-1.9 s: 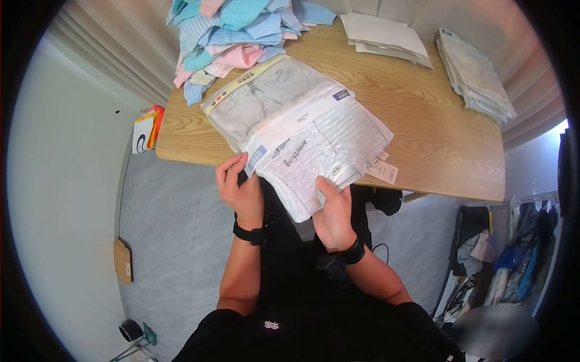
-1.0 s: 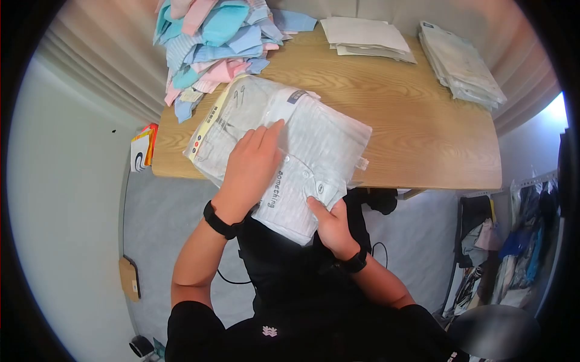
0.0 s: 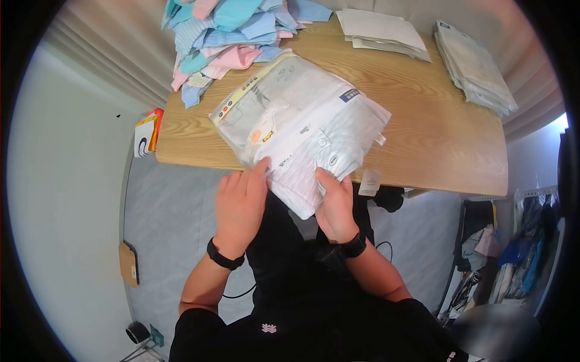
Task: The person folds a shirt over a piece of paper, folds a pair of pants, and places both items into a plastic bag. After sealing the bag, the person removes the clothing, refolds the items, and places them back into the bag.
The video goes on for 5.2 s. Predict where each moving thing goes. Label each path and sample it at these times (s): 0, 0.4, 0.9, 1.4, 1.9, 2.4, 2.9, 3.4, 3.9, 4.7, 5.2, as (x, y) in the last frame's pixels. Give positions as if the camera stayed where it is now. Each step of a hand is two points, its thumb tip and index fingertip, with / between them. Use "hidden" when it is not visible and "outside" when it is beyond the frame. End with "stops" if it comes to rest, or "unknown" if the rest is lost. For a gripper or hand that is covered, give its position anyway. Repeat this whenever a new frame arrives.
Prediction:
clear plastic bag with yellow label: (283, 113) (279, 120) (282, 115) (287, 120) (268, 136) (258, 149) (280, 146) (310, 133) (311, 127) (308, 135) (307, 145)
folded pale striped shirt and pants: (317, 145) (308, 142) (310, 135) (312, 134) (294, 150) (290, 163) (291, 154) (312, 135) (311, 129) (306, 131) (303, 144)
left hand: (261, 182)/(266, 159) (277, 190)/(284, 170) (265, 188)/(269, 172) (282, 198)/(282, 177) (301, 156)/(310, 132) (301, 145)/(306, 117) (324, 169)/(333, 134) (286, 206)/(294, 173) (288, 201)/(298, 176) (273, 211)/(279, 180) (237, 171)/(229, 155)
right hand: (318, 170)/(323, 150) (313, 167)/(320, 148) (314, 161)/(321, 142) (313, 165)/(323, 144) (315, 169)/(319, 151) (314, 168)/(312, 154) (316, 173)/(315, 155) (337, 153)/(333, 142) (307, 158)/(304, 147) (303, 161)/(302, 157) (322, 169)/(319, 160)

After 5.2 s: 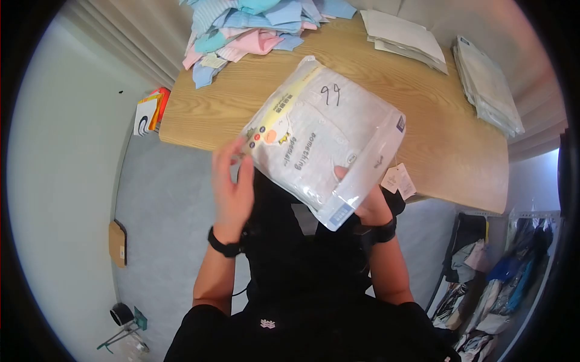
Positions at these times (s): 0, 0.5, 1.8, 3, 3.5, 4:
clear plastic bag with yellow label: (324, 140) (313, 155) (326, 190) (307, 124) (336, 135) (340, 127)
folded pale striped shirt and pants: (321, 138) (311, 155) (325, 190) (303, 127) hidden hidden
left hand: (251, 159)/(243, 142) (240, 143)/(249, 133) (266, 207)/(274, 177) (276, 163)/(272, 137) (311, 174)/(312, 149) (322, 157)/(325, 139)
right hand: (338, 167)/(334, 157) (378, 163)/(359, 153) (392, 182)/(376, 173) (425, 168)/(421, 148) (367, 186)/(373, 160) (357, 176)/(364, 143)

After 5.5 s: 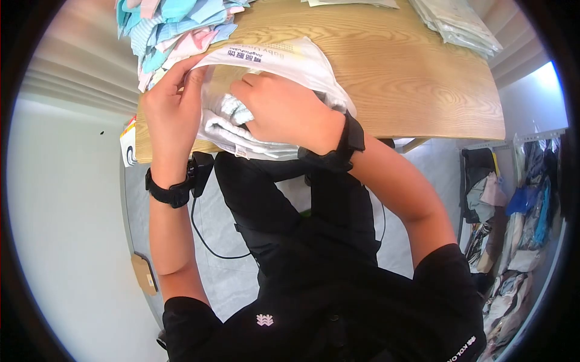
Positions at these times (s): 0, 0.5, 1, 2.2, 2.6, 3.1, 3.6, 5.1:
clear plastic bag with yellow label: (276, 86) (271, 80) (257, 79) (263, 82) (266, 87) (269, 84) (284, 101) (285, 91)
folded pale striped shirt and pants: (267, 122) (271, 113) (271, 103) (264, 102) (268, 103) (272, 99) (285, 106) (285, 89)
left hand: (200, 70)/(199, 59) (232, 95)/(233, 78) (281, 169)/(281, 148) (262, 157)/(255, 131) (260, 137)/(231, 123) (250, 141)/(243, 128) (234, 153)/(215, 138) (248, 132)/(240, 135)
right hand: (254, 113)/(245, 99) (234, 104)/(234, 103) (241, 75)/(242, 73) (242, 113)/(236, 106) (303, 118)/(295, 104) (305, 126)/(295, 106) (331, 162)/(327, 155) (337, 124)/(344, 115)

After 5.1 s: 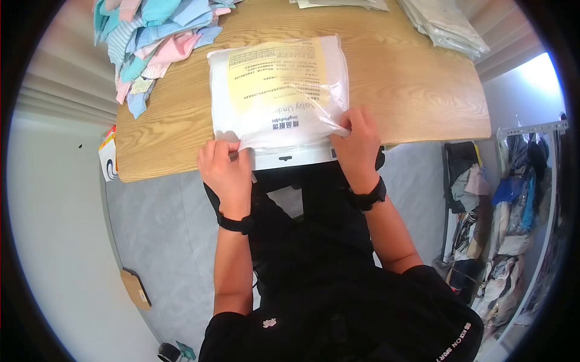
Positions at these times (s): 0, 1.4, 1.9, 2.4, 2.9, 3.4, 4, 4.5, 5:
clear plastic bag with yellow label: (281, 101) (288, 131) (308, 82) (307, 62) (306, 64) (310, 70) (289, 100) (298, 90) (314, 88)
folded pale striped shirt and pants: (281, 100) (288, 131) (306, 78) (305, 61) (307, 62) (298, 82) (289, 103) (292, 113) (294, 107)
left hand: (242, 146)/(235, 151) (179, 149)/(183, 127) (246, 19)/outside (313, 131)/(315, 82) (252, 113)/(255, 99) (218, 88)/(216, 76) (242, 102)/(225, 82) (244, 99)/(239, 93) (228, 77)/(225, 79)
right hand: (335, 134)/(343, 126) (363, 182)/(391, 114) (359, 121)/(366, 112) (335, 83)/(337, 54) (362, 97)/(370, 92) (387, 63)/(402, 58) (329, 163)/(322, 139) (316, 103)/(295, 79) (286, 86)/(276, 71)

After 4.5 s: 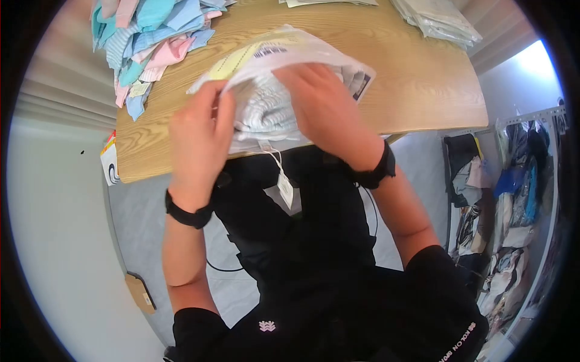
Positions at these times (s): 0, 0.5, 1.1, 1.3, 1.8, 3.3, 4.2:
clear plastic bag with yellow label: (281, 81) (296, 78) (288, 88) (280, 85) (273, 89) (265, 90) (267, 90)
folded pale striped shirt and pants: (276, 104) (278, 98) (289, 113) (285, 112) hidden hidden hidden
left hand: (229, 92)/(226, 87) (213, 71)/(212, 74) (259, 134)/(263, 115) (256, 135)/(261, 114) (257, 139)/(259, 123) (270, 149)/(269, 132) (258, 159)/(258, 128)
right hand: (300, 93)/(278, 71) (270, 78)/(260, 65) (265, 97)/(262, 77) (265, 95)/(262, 75) unknown

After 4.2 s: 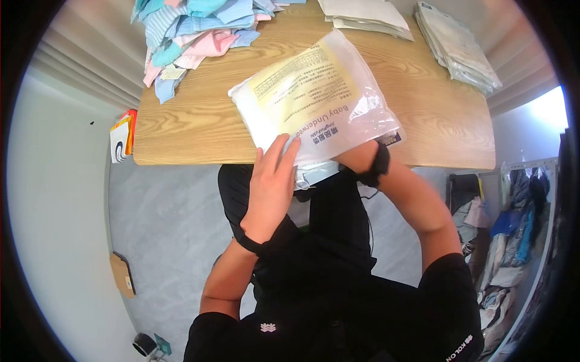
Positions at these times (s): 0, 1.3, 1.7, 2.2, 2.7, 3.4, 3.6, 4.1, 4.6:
clear plastic bag with yellow label: (313, 107) (304, 97) (314, 117) (315, 110) (322, 119) (342, 95) (341, 102) (333, 100) (342, 103)
folded pale striped shirt and pants: hidden (304, 100) (314, 117) (315, 110) (322, 119) (341, 99) (340, 104) (333, 102) (340, 106)
left hand: (290, 170)/(298, 140) (280, 162)/(287, 136) (297, 169)/(305, 133) (334, 154)/(347, 145) (287, 173)/(308, 147) (314, 115)/(319, 75) (315, 146)/(311, 118) (312, 140)/(307, 110) (314, 142)/(308, 110)

